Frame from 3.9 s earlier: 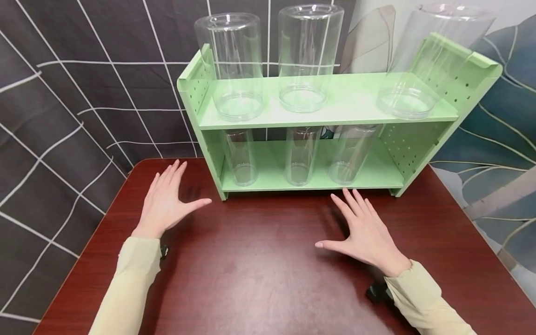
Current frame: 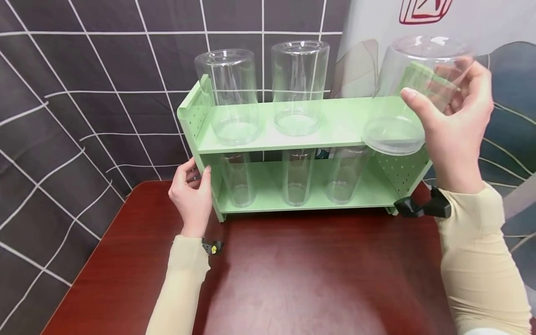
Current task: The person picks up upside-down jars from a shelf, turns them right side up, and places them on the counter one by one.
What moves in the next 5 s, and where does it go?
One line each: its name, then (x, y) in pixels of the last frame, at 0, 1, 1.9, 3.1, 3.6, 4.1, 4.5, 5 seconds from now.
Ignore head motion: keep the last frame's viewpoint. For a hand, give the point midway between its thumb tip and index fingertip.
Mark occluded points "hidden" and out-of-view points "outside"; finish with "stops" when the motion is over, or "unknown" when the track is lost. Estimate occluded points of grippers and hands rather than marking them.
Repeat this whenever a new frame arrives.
large clear plastic jar: (412, 94) (359, 164) (305, 209) (286, 209) (250, 222) (224, 218) (195, 212) (171, 206)
left hand: (204, 162) (205, 162) (262, 214) (271, 229) (236, 215) (207, 211) (176, 206) (145, 201)
right hand: (433, 76) (375, 148) (316, 195) (311, 200) (349, 179) (395, 163) (439, 152) (443, 146)

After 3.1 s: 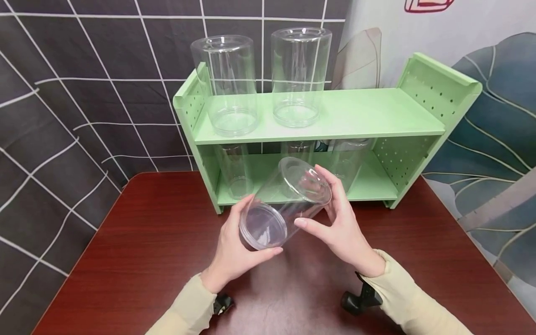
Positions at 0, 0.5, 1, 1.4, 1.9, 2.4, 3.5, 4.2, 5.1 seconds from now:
large clear plastic jar: (285, 203) (248, 215) (221, 212) (191, 205) (167, 199) (165, 190) (178, 180) stops
left hand: (269, 223) (234, 208) (204, 205) (172, 199) (140, 193) (152, 182) (167, 167) (154, 154) (221, 127)
right hand: (310, 194) (350, 173) (396, 158) (441, 147) (445, 141) (437, 138) stops

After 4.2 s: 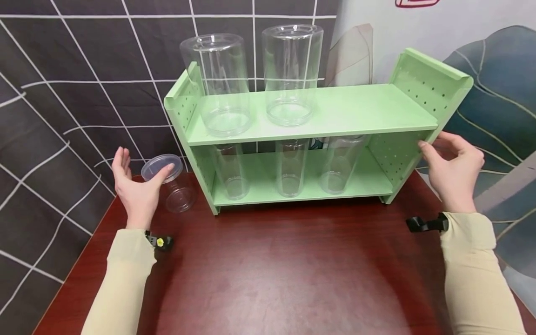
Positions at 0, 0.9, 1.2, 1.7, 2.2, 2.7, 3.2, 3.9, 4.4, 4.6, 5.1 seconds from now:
large clear plastic jar: (291, 74) (291, 74) (291, 74) (291, 74) (291, 74) (293, 74) (295, 73) (296, 83) (295, 103) (294, 115) (293, 156)
left hand: (147, 156) (213, 127) (260, 115) (291, 95) (288, 88) (290, 90) (293, 89) (294, 101) (293, 123) (293, 137) (297, 180)

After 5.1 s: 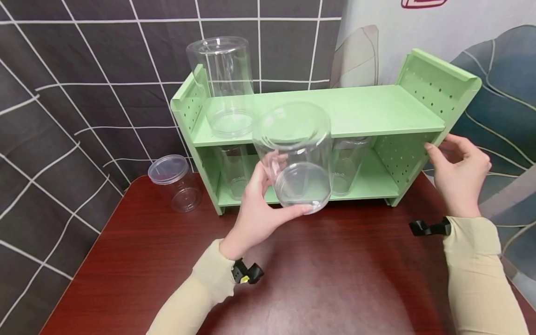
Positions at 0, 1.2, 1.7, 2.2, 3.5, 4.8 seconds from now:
large clear plastic jar: (296, 157) (297, 213) (301, 220) (298, 234) (298, 234) (320, 208)
left hand: (301, 181) (288, 221) (288, 226) (293, 234) (246, 190) (206, 158)
right hand: (440, 138) (400, 155) (317, 212) (308, 233) (308, 238) (328, 213)

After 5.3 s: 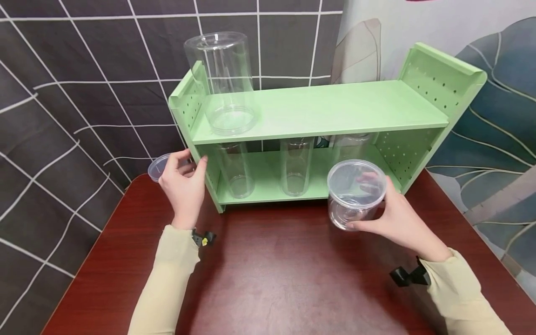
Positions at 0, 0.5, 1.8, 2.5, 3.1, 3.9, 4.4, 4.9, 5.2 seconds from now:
large clear plastic jar: (353, 195) (387, 192) (428, 206) stops
right hand: (360, 200) (392, 193) (432, 205) (461, 186) (414, 169) (299, 94) (255, 65) (232, 61) (231, 57)

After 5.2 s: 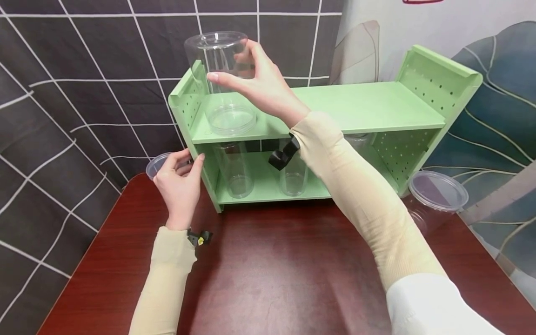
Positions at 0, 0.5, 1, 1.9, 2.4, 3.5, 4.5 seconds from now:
large clear plastic jar: (224, 83) (228, 81) (240, 84) (258, 94) (270, 111) (301, 167) (308, 206)
right hand: (231, 56) (232, 57) (247, 55) (264, 68) (281, 80) (310, 149) (316, 190)

